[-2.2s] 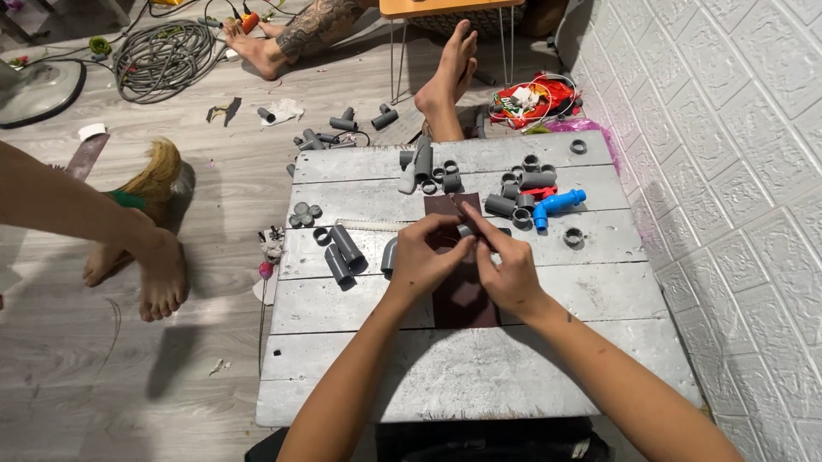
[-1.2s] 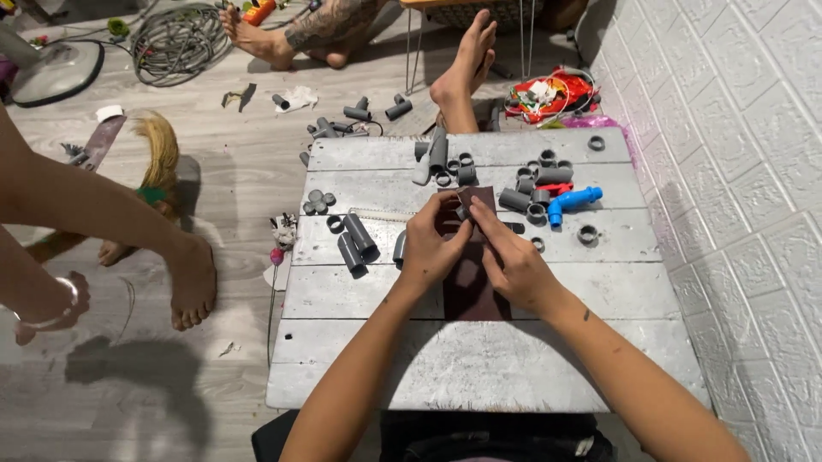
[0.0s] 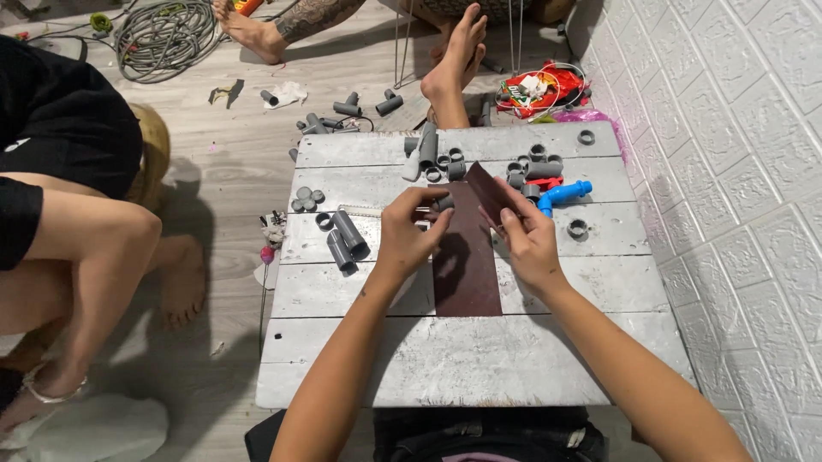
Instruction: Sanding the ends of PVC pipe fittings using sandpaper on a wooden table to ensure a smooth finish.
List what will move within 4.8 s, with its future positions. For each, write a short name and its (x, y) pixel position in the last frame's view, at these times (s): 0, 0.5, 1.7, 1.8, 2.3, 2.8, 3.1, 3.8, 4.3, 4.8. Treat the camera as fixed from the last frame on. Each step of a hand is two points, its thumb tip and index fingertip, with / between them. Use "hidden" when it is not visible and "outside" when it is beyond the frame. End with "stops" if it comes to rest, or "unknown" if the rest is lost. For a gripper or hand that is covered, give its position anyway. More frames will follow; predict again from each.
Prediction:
short gray PVC pipe ring: (443, 203) (450, 210) (455, 244) (453, 240) (455, 210) (456, 214) (462, 214) (460, 214) (460, 213) (470, 222)
small folded brown sandpaper piece: (488, 194) (467, 219) (481, 220) (490, 223) (486, 216) (472, 206) (475, 213) stops
left hand: (451, 212)/(446, 192) (456, 229)/(449, 202) (455, 256)/(461, 228) (449, 249)/(458, 226) (444, 204)/(447, 200) (444, 197)/(459, 202) (469, 222)/(462, 204) (466, 222)/(459, 209) (464, 221)/(457, 208) (476, 232)/(467, 217)
right hand: (504, 211)/(496, 179) (467, 240)/(465, 210) (487, 235)/(484, 232) (490, 234)/(488, 228) (488, 236)/(495, 212) (485, 235)/(477, 192) (478, 233)/(466, 194) (475, 244)/(464, 203) (475, 248)/(465, 204) (483, 250)/(468, 210)

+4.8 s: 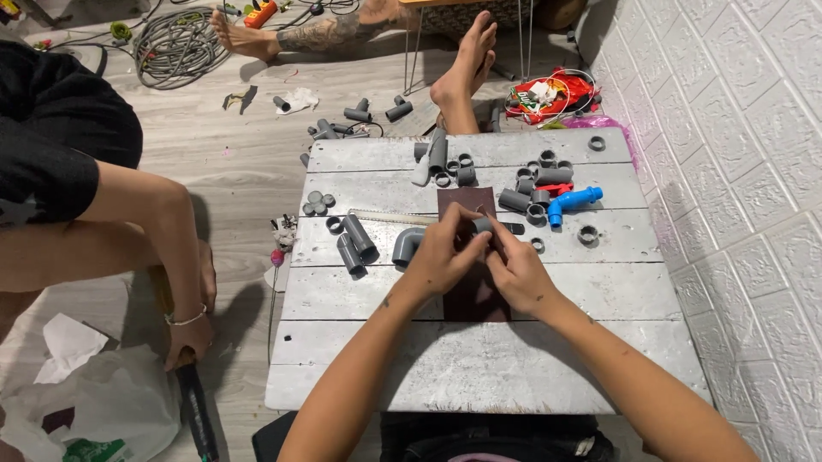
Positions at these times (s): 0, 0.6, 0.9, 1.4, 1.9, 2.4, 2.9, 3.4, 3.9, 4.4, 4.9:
short gray PVC pipe ring: (482, 226) (465, 218) (447, 209) (471, 212) (480, 221) (476, 214) (477, 218) (474, 213) (469, 210) (460, 207) (475, 216)
left hand: (488, 237)/(479, 220) (469, 224)/(467, 212) (441, 206)/(450, 196) (472, 215)/(477, 199) (486, 232)/(482, 202) (480, 225)/(476, 201) (482, 231)/(477, 206) (479, 226)/(473, 201) (474, 222)/(468, 198) (465, 219)/(458, 195) (481, 228)/(475, 204)
right hand: (494, 255)/(480, 214) (494, 250)/(478, 199) (492, 249)/(479, 199) (499, 234)/(497, 191) (492, 240)/(490, 189) (489, 249)/(484, 198) (488, 252)/(482, 198) (485, 253)/(481, 199) (485, 253)/(478, 201) (497, 243)/(492, 193) (488, 251)/(484, 199)

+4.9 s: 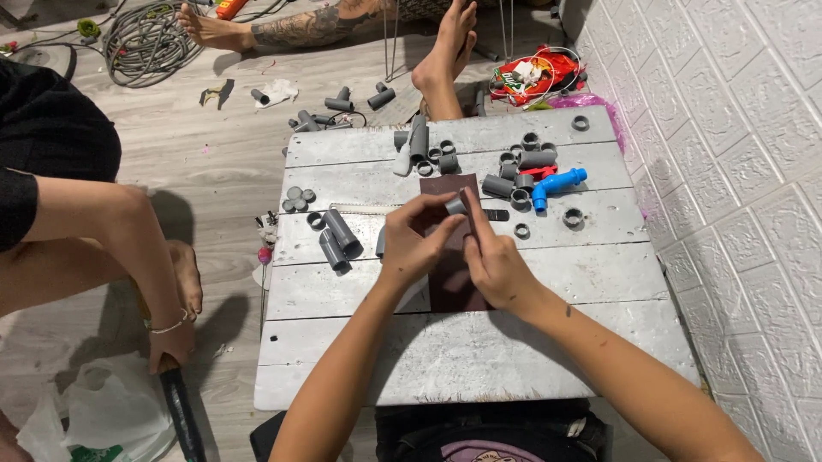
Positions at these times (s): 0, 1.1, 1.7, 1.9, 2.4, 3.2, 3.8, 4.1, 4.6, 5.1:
right hand: (472, 242)/(465, 189) (471, 240)/(468, 185) (468, 242)/(466, 190) (471, 241)/(467, 187) (468, 242)/(463, 190) (473, 235)/(466, 183) (475, 235)/(466, 182) (474, 234)/(469, 178) (481, 226)/(480, 173) (465, 243)/(466, 184)

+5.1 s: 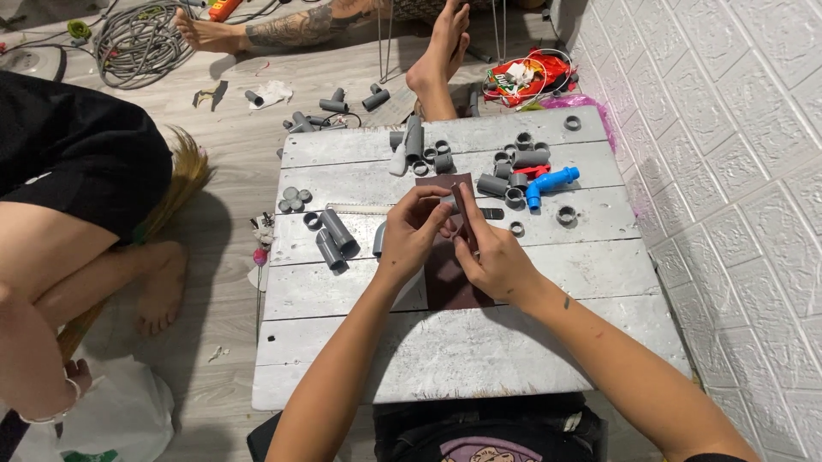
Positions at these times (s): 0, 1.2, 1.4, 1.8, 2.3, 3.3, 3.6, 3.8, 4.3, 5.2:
short gray PVC pipe ring: (448, 205) (431, 198) (437, 202) (446, 203) (452, 208) (459, 208) (456, 207) (470, 214) (455, 221) hidden
small folded brown sandpaper piece: (462, 209) (472, 205) (469, 208) (486, 209) (502, 204) (465, 196) (464, 197) (483, 184) (467, 201) hidden
left hand: (448, 206)/(451, 191) (415, 188)/(439, 180) (421, 190)/(440, 191) (430, 193)/(451, 196) (446, 206)/(456, 198) (464, 215)/(456, 207) (462, 211)/(451, 204) (475, 226)/(463, 214) (466, 229)/(457, 210) (416, 242)/(414, 215)
right hand: (460, 243)/(460, 184) (470, 219)/(471, 175) (475, 215)/(472, 193) (480, 208)/(484, 198) (487, 206)/(506, 194) (476, 222)/(462, 188) (475, 219)/(460, 184) (492, 197)/(474, 164) (471, 217)/(455, 186) (450, 264)/(439, 226)

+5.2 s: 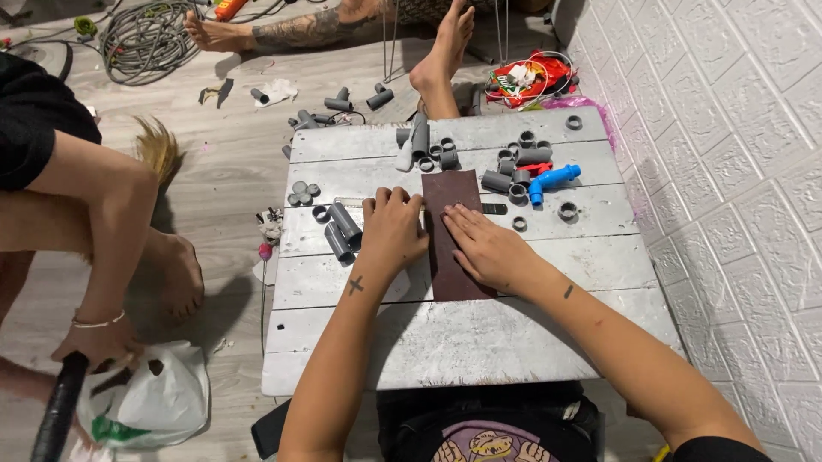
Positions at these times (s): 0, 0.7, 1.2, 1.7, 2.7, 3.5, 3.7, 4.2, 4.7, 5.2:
short gray PVC pipe ring: hidden (444, 211) (462, 205) (465, 212) (456, 196) (458, 197) (463, 201) (452, 200) (451, 201) (458, 199)
small folded brown sandpaper piece: hidden (470, 209) (465, 193) (463, 192) (470, 189) (472, 190) (472, 189) (474, 192) (466, 194) (472, 189)
left hand: (420, 230)/(419, 205) (445, 215)/(449, 202) (461, 216)/(457, 197) (468, 222)/(461, 207) (463, 203)/(453, 188) (468, 208)/(456, 185) (472, 213)/(461, 189) (464, 214)/(459, 187) (457, 206)/(453, 171) (467, 207)/(457, 186)
right hand: (454, 251)/(444, 214) (454, 221)/(447, 192) (472, 205)/(461, 189) (481, 201)/(459, 174) (489, 208)/(466, 177) (481, 215)/(466, 178) (479, 215)/(466, 176) stops

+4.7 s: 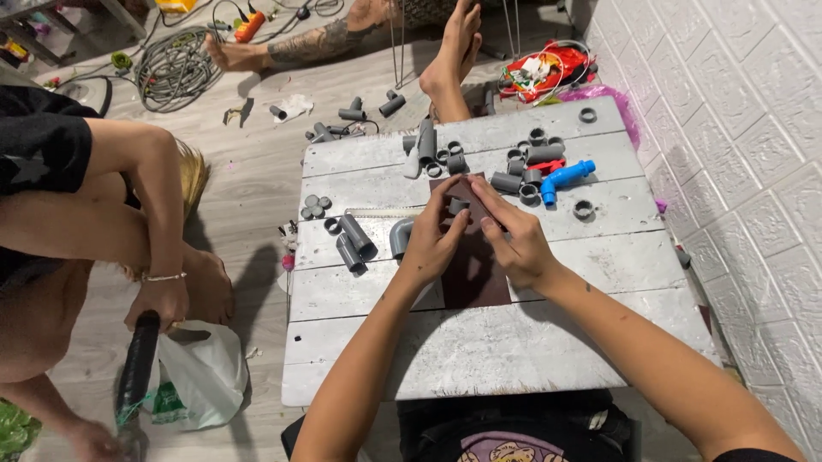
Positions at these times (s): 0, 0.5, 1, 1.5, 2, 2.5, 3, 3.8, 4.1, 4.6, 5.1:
short gray PVC pipe ring: (459, 207) (465, 203) (466, 200) (465, 201) (459, 197) (463, 200) (467, 200) (475, 206) (466, 198) (473, 207) (471, 205)
left hand: (464, 211)/(458, 176) (474, 211)/(464, 191) (475, 209)/(461, 193) (475, 211)/(462, 193) (469, 206)/(456, 189) (472, 209)/(461, 194) (477, 210)/(467, 193) (480, 217)/(471, 201) (473, 206)/(464, 194) (481, 217)/(471, 204) (479, 214)/(466, 203)

